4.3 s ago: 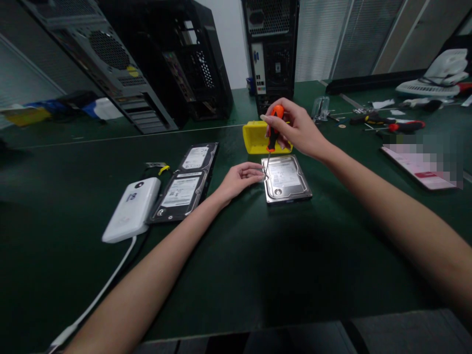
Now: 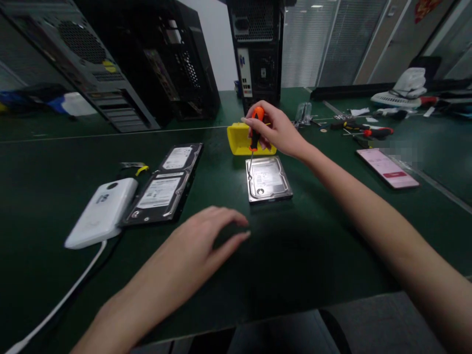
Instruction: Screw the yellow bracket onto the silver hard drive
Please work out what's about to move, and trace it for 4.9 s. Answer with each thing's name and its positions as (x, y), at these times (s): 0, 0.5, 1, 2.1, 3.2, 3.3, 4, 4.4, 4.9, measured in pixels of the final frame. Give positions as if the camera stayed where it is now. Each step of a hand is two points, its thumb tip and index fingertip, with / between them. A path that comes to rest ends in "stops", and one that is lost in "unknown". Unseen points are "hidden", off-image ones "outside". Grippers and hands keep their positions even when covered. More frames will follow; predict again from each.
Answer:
orange and black screwdriver: (254, 140) (255, 141) (252, 140) (248, 142) (236, 142) (238, 141) stops
left hand: (244, 241)/(248, 227) (248, 176)/(252, 175) (253, 180)/(249, 181) (250, 180)/(249, 180) (248, 174)/(249, 179) (248, 174)/(249, 179) (250, 181)/(250, 180) stops
right hand: (248, 121)/(247, 120) (245, 123)/(246, 121) (244, 124)/(247, 123) (240, 127)/(236, 118) (223, 129)/(219, 127) (225, 127)/(220, 127) (230, 127)/(228, 125) stops

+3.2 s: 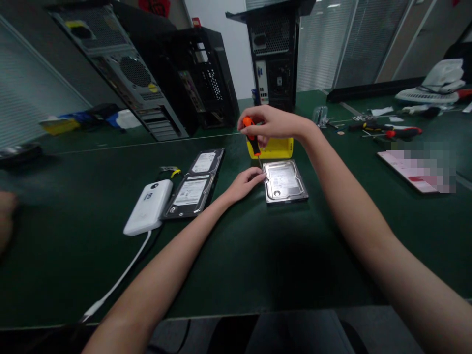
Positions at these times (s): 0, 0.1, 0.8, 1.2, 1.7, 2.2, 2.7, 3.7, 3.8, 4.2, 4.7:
left hand: (265, 176)/(266, 180) (265, 175)/(266, 180) (266, 182)/(266, 181) (265, 181)/(266, 180) (265, 179)/(267, 180) (265, 182)/(266, 180) (265, 181)/(265, 181) (271, 191)/(269, 174) (272, 206)/(269, 166) (279, 206)/(264, 160) (284, 196)/(271, 163)
right hand: (244, 135)/(240, 134) (245, 134)/(242, 134) (250, 134)/(248, 132) (251, 134)/(249, 131) (250, 135)/(249, 132) (249, 135)/(248, 132) (248, 138)/(252, 133) (248, 134)/(236, 129) (248, 134)/(236, 129) (246, 133)/(236, 129) (252, 129)/(242, 122)

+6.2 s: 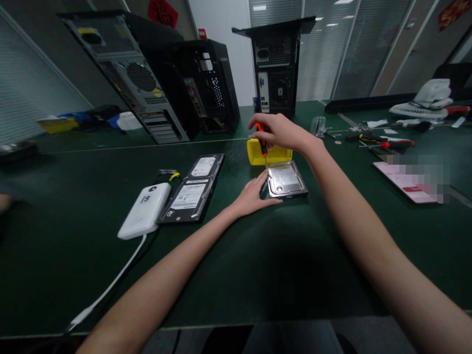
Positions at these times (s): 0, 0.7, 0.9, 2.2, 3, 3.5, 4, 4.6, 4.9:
right hand: (254, 137)/(250, 131) (254, 138)/(250, 132) (255, 138)/(250, 132) (253, 133)/(249, 127) (252, 136)/(255, 133) (252, 137)/(258, 131) (252, 138)/(257, 131) (249, 133)/(254, 131) (251, 128)/(258, 126)

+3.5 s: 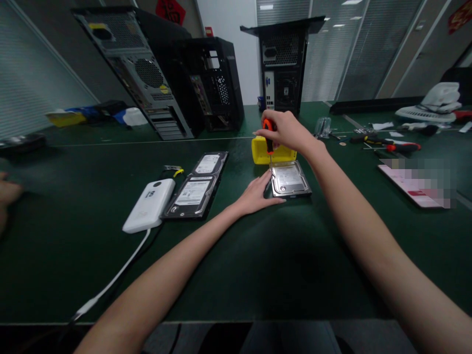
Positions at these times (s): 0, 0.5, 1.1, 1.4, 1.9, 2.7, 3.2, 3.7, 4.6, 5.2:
orange and black screwdriver: (270, 147) (269, 147) (269, 144) (270, 140) (330, 158) (334, 194) (338, 197) (339, 199) (341, 204) (342, 212)
left hand: (284, 202)/(274, 169) (284, 202)/(275, 169) (285, 202)/(275, 168) (284, 202)/(275, 169) (283, 195)/(277, 170) (278, 204)/(272, 173) (282, 204)/(276, 174) (281, 198)/(278, 173) (277, 189)/(281, 182) (270, 195)/(270, 194)
right hand: (259, 135)/(264, 129) (258, 136)/(263, 129) (256, 131)/(261, 129) (258, 126)/(264, 124) (321, 133)/(319, 140) (325, 170)/(322, 170) (327, 173)/(326, 172) (326, 174)/(324, 172) (325, 179)/(323, 176) (323, 184)/(320, 183)

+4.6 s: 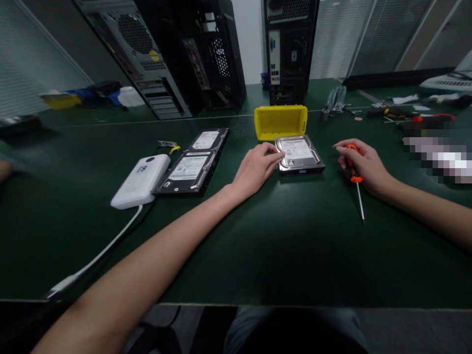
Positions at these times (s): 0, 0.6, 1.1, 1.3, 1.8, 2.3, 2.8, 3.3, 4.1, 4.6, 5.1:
left hand: (281, 163)/(286, 156) (273, 170)/(273, 170) (272, 167)/(270, 168) (269, 166)/(271, 164) (274, 157)/(274, 158) (306, 141)/(309, 143) (312, 145)/(318, 139) (311, 148)/(316, 138) (315, 148)/(311, 147) (316, 148)/(313, 149) (312, 145)/(313, 147)
right hand: (338, 150)/(335, 148) (336, 155)/(332, 155) (336, 155)/(331, 156) (336, 155)/(331, 156) (335, 154)/(330, 154) (334, 154)/(329, 154) stops

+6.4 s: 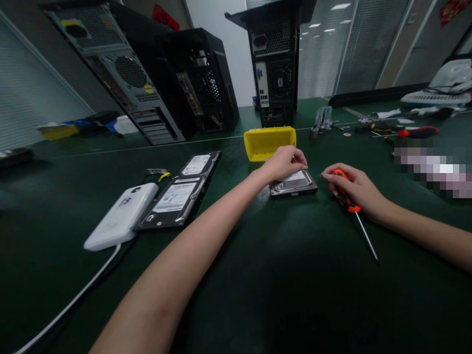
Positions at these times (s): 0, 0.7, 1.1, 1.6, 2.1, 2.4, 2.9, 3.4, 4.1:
orange and black screwdriver: (355, 209) (377, 196) (348, 193) stops
left hand: (305, 166)/(308, 168) (281, 153)/(288, 150) (274, 156)/(274, 152) (274, 161)/(277, 155) stops
right hand: (326, 177)/(323, 178) (343, 171)/(340, 169) (326, 174)/(322, 168) (321, 175)/(317, 172) (308, 165)/(304, 166) stops

